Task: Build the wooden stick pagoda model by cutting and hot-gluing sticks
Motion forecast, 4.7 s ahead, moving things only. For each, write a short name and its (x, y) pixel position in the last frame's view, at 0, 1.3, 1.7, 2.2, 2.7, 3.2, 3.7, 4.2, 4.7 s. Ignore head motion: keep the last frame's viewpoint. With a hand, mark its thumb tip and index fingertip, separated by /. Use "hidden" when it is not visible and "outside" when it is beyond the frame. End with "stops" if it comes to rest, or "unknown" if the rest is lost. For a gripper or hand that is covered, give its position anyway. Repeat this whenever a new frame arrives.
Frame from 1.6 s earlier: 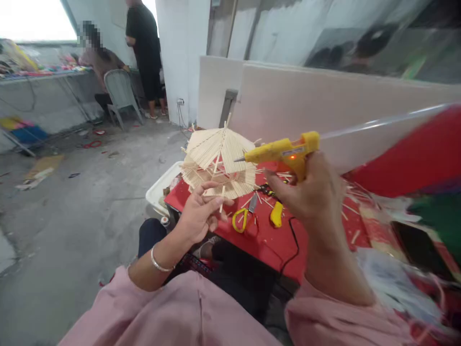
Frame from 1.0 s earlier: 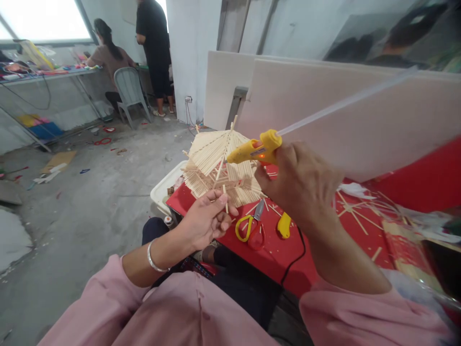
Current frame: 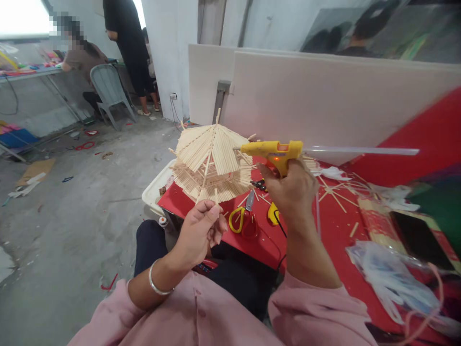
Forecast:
yellow hot glue gun: (276, 153) (235, 202) (220, 202) (208, 194) (247, 175) (231, 176) (205, 198) (200, 192) (222, 206)
short wooden stick: (217, 198) (190, 200) (162, 199) (147, 198) (162, 200) (163, 201) (159, 202) (154, 203) (159, 204)
left hand: (224, 203)/(218, 211) (196, 207)/(192, 212) (165, 205)/(168, 209) (147, 204)/(154, 208) (161, 204)/(167, 207) (161, 207)/(168, 210) (158, 209)/(165, 212) (154, 209)/(160, 213) (158, 212)/(164, 215)
right hand: (261, 162)/(274, 162) (240, 204)/(237, 196) (223, 203)/(227, 193) (216, 196)/(215, 185) (233, 188)/(253, 194) (222, 186)/(239, 198) (215, 210)/(209, 195) (209, 202)/(203, 186) (229, 218)/(226, 200)

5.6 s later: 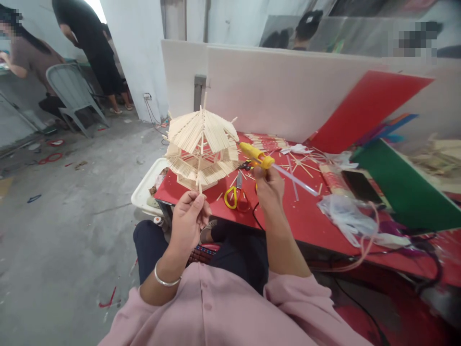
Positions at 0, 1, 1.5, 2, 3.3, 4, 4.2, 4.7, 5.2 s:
yellow hot glue gun: (257, 157) (245, 162) (251, 165) hidden (229, 172) (227, 175) (224, 178) (228, 175) (231, 178)
left hand: (207, 194)/(200, 200) (209, 193)/(203, 200) (198, 195)/(194, 202) (198, 198)/(195, 204) (197, 199)/(196, 206) (197, 201)/(195, 207) stops
right hand: (255, 165)/(252, 167) (246, 172)/(238, 176) (251, 178)/(245, 176) unknown

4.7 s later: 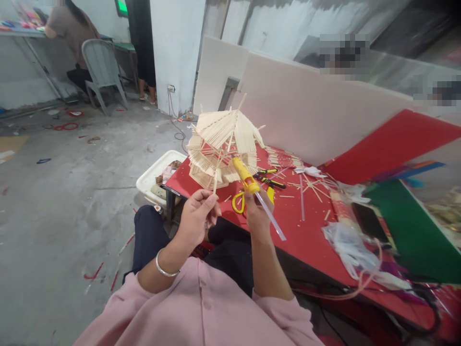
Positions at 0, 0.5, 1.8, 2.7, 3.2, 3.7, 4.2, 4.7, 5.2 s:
yellow hot glue gun: (246, 177) (248, 181) (285, 127) (276, 129) (242, 120) (231, 134) (240, 127) (277, 131) (265, 148)
short wooden stick: (215, 185) (215, 186) (241, 153) (239, 158) (221, 157) (203, 158) (213, 159) (226, 159) (244, 159)
left hand: (221, 193)/(212, 200) (221, 194)/(213, 201) (251, 155)/(238, 166) (250, 160)/(237, 171) (231, 158)/(221, 169) (208, 160)/(206, 172) (219, 163)/(215, 174) (233, 163)/(225, 174) (255, 162)/(243, 173)
right hand: (243, 188)/(243, 181) (246, 191)/(246, 182) (284, 140)/(273, 145) (283, 137)/(276, 149) (249, 129)/(243, 136) (243, 135)/(242, 145) (248, 136)/(246, 143) (284, 141)/(277, 153) (274, 157)/(269, 167)

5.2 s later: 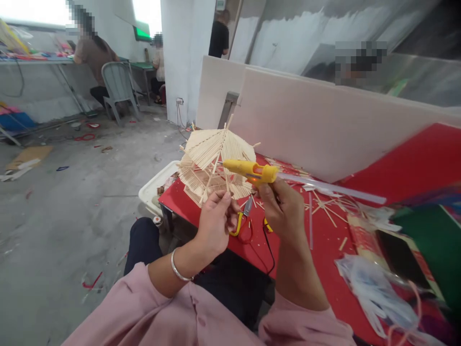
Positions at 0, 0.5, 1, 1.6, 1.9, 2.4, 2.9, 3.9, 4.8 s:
yellow hot glue gun: (252, 172) (228, 205) (206, 193) (198, 188) (194, 183) (191, 188) (286, 169) (258, 149) (255, 143)
short wooden stick: (228, 184) (184, 188) (156, 190) (150, 189) (146, 189) (147, 188) (217, 181) (221, 167) (221, 164)
left hand: (236, 189)/(228, 197) (192, 192)/(192, 201) (158, 195)/(164, 200) (150, 194)/(158, 200) (144, 193)/(153, 199) (146, 194)/(154, 198) (223, 185)/(218, 195) (222, 175)/(225, 180) (221, 174)/(224, 176)
right hand: (261, 183)/(258, 192) (239, 217)/(233, 201) (212, 204)/(210, 193) (201, 194)/(203, 185) (197, 187)/(200, 179) (197, 197)/(201, 186) (284, 190)/(281, 183) (251, 160)/(261, 147) (257, 154)/(260, 143)

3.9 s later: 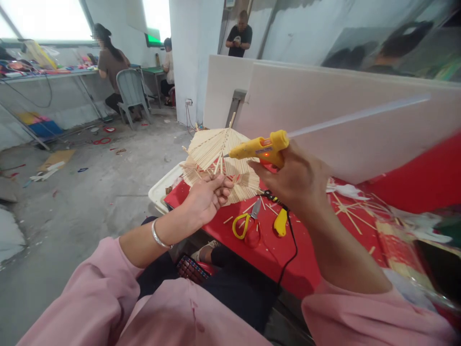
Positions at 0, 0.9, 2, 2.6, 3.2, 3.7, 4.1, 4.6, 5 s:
right hand: (254, 161)/(266, 146) (260, 154)/(264, 142) (262, 160)/(268, 148) (264, 162)/(269, 152) (260, 155)/(269, 143) stops

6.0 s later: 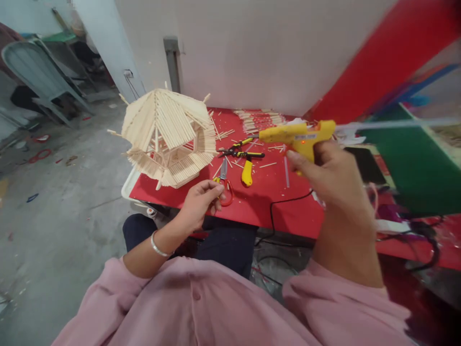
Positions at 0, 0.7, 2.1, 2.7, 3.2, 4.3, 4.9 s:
yellow hot glue gun: (301, 136) (265, 193) stops
short wooden stick: (219, 183) hidden (191, 186) (207, 145) (227, 150) (147, 207) (188, 208)
left hand: (225, 186)/(220, 191) (239, 164)/(240, 167) (176, 177)/(179, 180) (202, 129)/(200, 144) (220, 146)/(214, 153) (143, 213)/(147, 216) (186, 211)/(184, 215)
right hand: (283, 151)/(291, 156) (270, 194)/(270, 199) (201, 190)/(196, 192) (200, 136)/(198, 142) (234, 148)/(229, 148) (201, 175)/(199, 173) (197, 180)/(191, 174)

